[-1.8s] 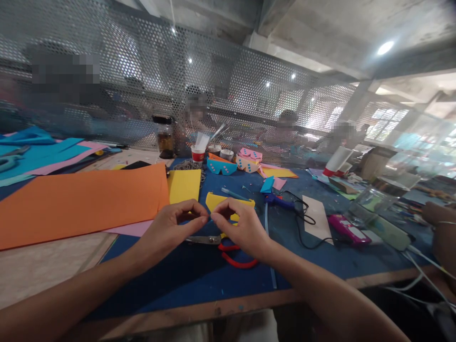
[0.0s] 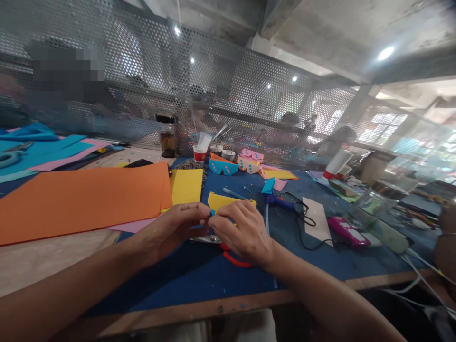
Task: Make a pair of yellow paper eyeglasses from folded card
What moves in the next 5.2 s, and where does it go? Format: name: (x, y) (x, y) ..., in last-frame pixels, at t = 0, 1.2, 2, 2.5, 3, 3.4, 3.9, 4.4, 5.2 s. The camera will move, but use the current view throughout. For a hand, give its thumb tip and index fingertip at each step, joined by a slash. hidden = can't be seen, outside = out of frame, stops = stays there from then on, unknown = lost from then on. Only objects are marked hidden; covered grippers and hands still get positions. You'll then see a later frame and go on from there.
right hand: (214, 223)/(210, 224) (211, 219)/(213, 220) (211, 219)/(214, 222) (212, 217)/(215, 219) (213, 216)/(217, 218) (212, 215)/(218, 216) (213, 214)/(217, 215) (211, 214)/(218, 215) (215, 211)/(218, 215)

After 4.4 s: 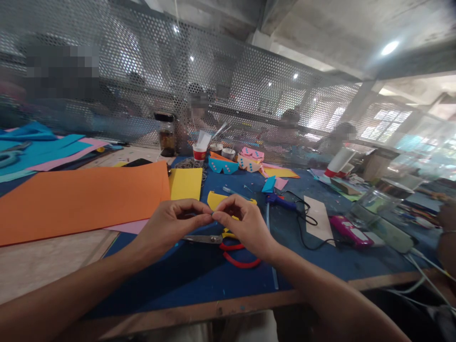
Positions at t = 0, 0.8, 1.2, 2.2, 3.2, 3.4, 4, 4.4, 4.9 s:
small blue paper piece: (213, 215) (214, 213) (212, 215) (212, 217) (211, 217) (213, 216) (205, 208) (192, 194) (173, 173)
scissors with red and yellow handles: (220, 240) (220, 240) (220, 240) (220, 240) (220, 240) (220, 240) (220, 241) (218, 240) (252, 199)
left hand: (216, 218)/(212, 219) (217, 218)/(212, 218) (217, 219)/(211, 221) (216, 220)/(211, 223) (217, 218)/(209, 225) (218, 218)/(213, 221) (207, 206)/(203, 211) (199, 194)/(195, 198) (176, 174)/(171, 180)
right hand: (210, 214)/(217, 215) (214, 211)/(217, 216) (211, 211)/(215, 216) (212, 216)/(215, 218) (208, 218)/(215, 219) (213, 216)/(218, 218) (236, 240)/(232, 233) (238, 251)/(233, 238) (244, 222)/(252, 210)

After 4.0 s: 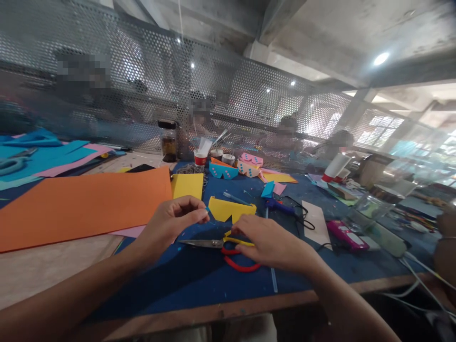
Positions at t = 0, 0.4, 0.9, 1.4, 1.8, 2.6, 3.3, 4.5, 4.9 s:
small blue paper piece: (207, 213) (196, 200) (179, 180) (188, 190) (188, 192) (186, 193) hidden hidden (192, 195)
scissors with red and yellow handles: (222, 245) (219, 244) (252, 205) (215, 213) (213, 217) (215, 221) (215, 220) (215, 222) (218, 216)
left hand: (210, 212)/(205, 216) (203, 200)/(198, 204) (183, 182)/(176, 187) (190, 188)/(187, 194) (194, 191)/(189, 198) (196, 196)/(191, 201) (195, 193)/(191, 195) (196, 193)/(194, 196) (196, 193)/(190, 200)
right hand: (237, 244)/(233, 237) (238, 255)/(234, 242) (245, 226)/(252, 215) (216, 231)/(221, 228) (214, 235)/(219, 234) (223, 238)/(225, 233) (220, 236)/(220, 229) (223, 237)/(223, 232) (220, 232)/(228, 230)

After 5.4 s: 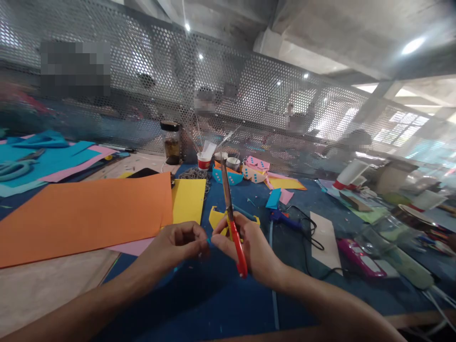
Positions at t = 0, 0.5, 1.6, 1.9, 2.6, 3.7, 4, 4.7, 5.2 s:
scissors with red and yellow handles: (230, 215) (223, 226) (229, 219) (230, 217) (233, 214) (226, 223) (236, 216) (232, 221) (233, 217)
left hand: (215, 243)/(204, 247) (216, 248)/(204, 251) (216, 244)/(208, 246) (216, 251)/(206, 250) (216, 249)/(210, 249) (215, 252)/(206, 253) (216, 249)/(211, 248) (217, 253)/(208, 255) (211, 238)/(203, 240)
right hand: (205, 244)/(217, 234) (200, 254)/(216, 239) (208, 242)/(219, 234) (206, 243)/(218, 234) (207, 242)/(220, 234) (206, 245)/(217, 240) (209, 241)/(221, 235) (207, 251)/(218, 239) (209, 241)/(224, 236)

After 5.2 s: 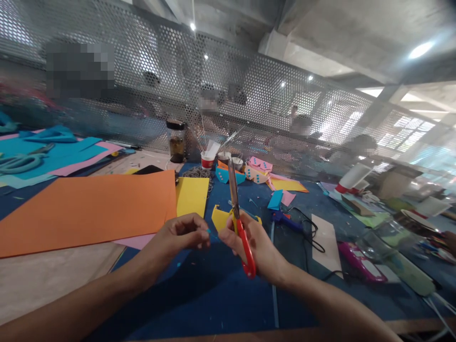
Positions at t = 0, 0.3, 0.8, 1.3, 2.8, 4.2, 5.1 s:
small blue paper piece: (208, 232) (195, 216) (186, 211) hidden hidden hidden (196, 217)
scissors with red and yellow handles: (237, 216) (226, 230) (224, 234) (223, 235) (223, 238) (224, 237) (233, 224)
left hand: (215, 235)/(206, 237) (201, 218)/(194, 222) (195, 214)/(189, 215) (196, 216)/(190, 216) (197, 219)/(193, 219) (198, 220)/(194, 219) (202, 219)/(194, 226)
right hand: (213, 238)/(227, 234) (210, 246)/(232, 243) (210, 253)/(231, 243) (209, 254)/(232, 245) (210, 255)/(231, 244) (212, 249)/(233, 244) (214, 243)/(233, 250)

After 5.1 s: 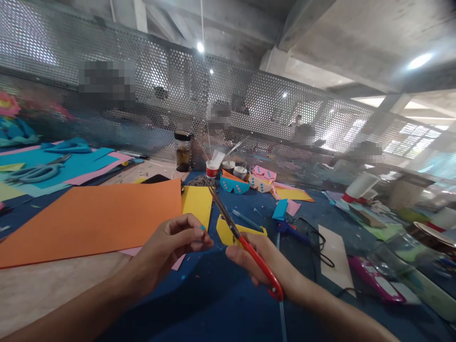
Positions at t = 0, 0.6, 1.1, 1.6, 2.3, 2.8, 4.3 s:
small blue paper piece: (202, 228) (207, 232) (210, 236) (212, 239) (214, 246) (212, 249) hidden
scissors with red and yellow handles: (239, 236) (238, 238) (240, 234) (242, 232) (241, 232) (242, 233) (264, 199)
left hand: (208, 230)/(201, 237) (211, 233)/(207, 240) (215, 236)/(208, 247) (215, 237)/(207, 252) (218, 245)/(210, 255) (226, 257)/(210, 259) (215, 249)/(212, 252)
right hand: (220, 255)/(239, 263) (217, 257)/(242, 261) (220, 253)/(243, 257) (223, 250)/(245, 254) (223, 250)/(244, 255) (225, 248)/(246, 253) (265, 204)/(272, 200)

